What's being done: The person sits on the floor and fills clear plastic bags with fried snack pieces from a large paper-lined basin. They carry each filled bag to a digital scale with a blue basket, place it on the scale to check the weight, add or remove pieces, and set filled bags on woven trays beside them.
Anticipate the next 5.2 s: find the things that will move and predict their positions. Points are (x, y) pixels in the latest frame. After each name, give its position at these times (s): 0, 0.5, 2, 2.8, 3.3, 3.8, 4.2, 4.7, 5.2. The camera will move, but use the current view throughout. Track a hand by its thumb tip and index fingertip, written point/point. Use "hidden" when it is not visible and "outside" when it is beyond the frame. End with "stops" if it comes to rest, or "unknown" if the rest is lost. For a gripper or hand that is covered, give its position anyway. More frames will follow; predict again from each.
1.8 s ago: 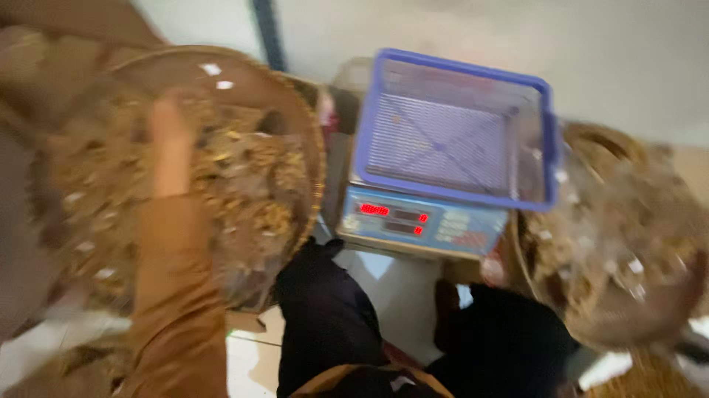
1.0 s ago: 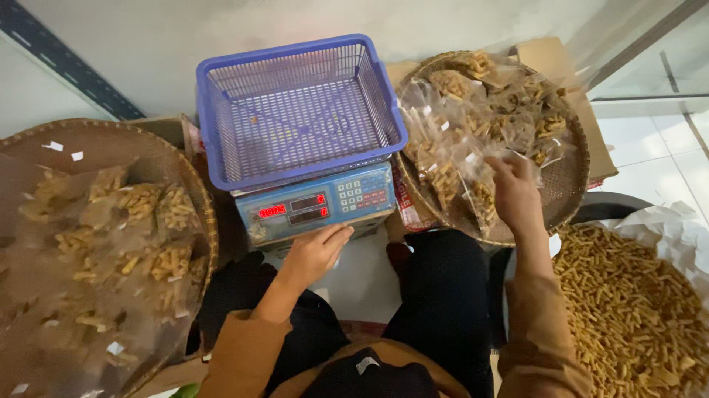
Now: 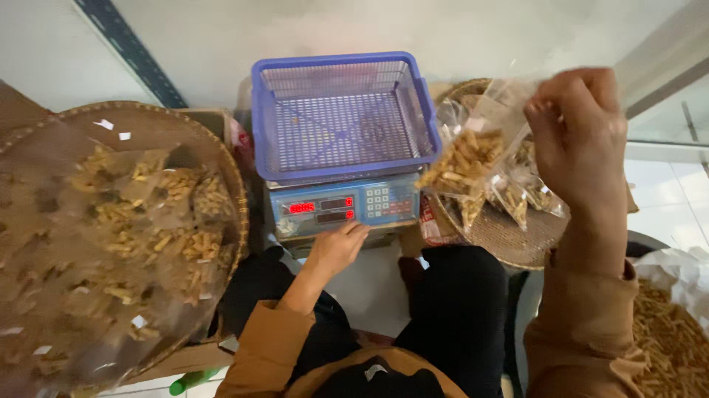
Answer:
clear plastic bag of fried snacks: (471, 154) (350, 114) (347, 144) (382, 155) (384, 211) (376, 220) stops
left hand: (364, 236)/(367, 228) (366, 232)/(365, 227) (371, 245)/(367, 242) (361, 206)/(391, 201) (364, 210)/(372, 200) (364, 219)/(370, 211) (357, 218)/(364, 208) (350, 215)/(364, 211) (342, 213)/(359, 210)
right hand: (533, 103)/(541, 102) (369, 136)/(360, 126) (388, 155)/(398, 140) (458, 167)/(458, 159) (428, 254)/(440, 248) (401, 259)/(409, 226) (408, 254)/(405, 235) (421, 258)/(417, 246) (577, 279)/(602, 270)

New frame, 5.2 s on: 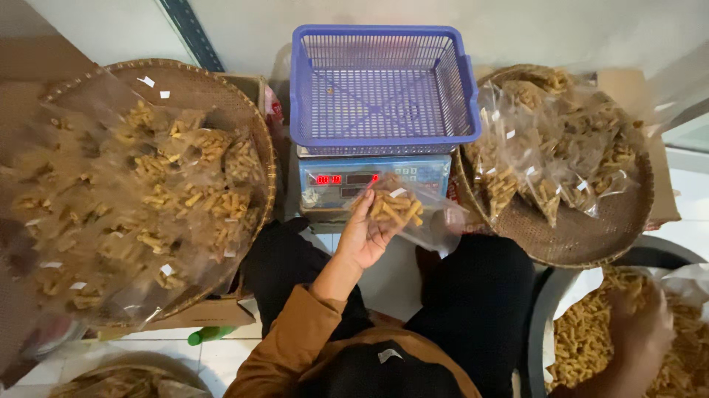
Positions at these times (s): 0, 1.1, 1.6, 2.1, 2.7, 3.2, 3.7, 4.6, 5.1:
clear plastic bag of fried snacks: (400, 208) (395, 107) (409, 124) (406, 122) (406, 122) (406, 122) (414, 113) (419, 100) (416, 126)
left hand: (369, 191)/(386, 190) (363, 102)/(398, 115) (366, 199)/(375, 191) (386, 215)/(392, 211) (404, 230)/(406, 226) (385, 146)/(369, 124) (404, 106)/(395, 107) (390, 127)/(416, 141) (401, 121)/(409, 120)
right hand: (606, 284)/(635, 278) (422, 84)/(426, 79) (434, 111)/(438, 104) (548, 173)/(567, 163) (590, 324)/(601, 326) (565, 325)/(574, 330) (592, 237)/(598, 233) (445, 106)/(438, 92) (444, 166)/(452, 137)

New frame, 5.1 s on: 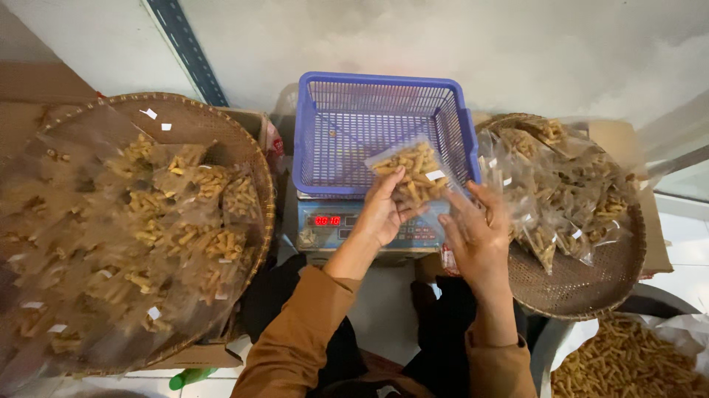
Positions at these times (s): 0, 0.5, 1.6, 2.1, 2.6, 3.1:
clear plastic bag of fried snacks: (415, 175) (400, 172) (401, 169) (396, 174) (396, 174) (409, 152)
left hand: (401, 168)/(408, 166) (393, 169)/(399, 162) (377, 166)/(387, 165) (245, 170)/(255, 150) (346, 159)/(344, 138) (407, 143)/(405, 138)
right hand: (444, 218)/(452, 192) (434, 220)/(440, 188) (420, 161)/(427, 161) (608, 290)/(613, 291) (562, 290)/(569, 287) (488, 260)/(498, 254)

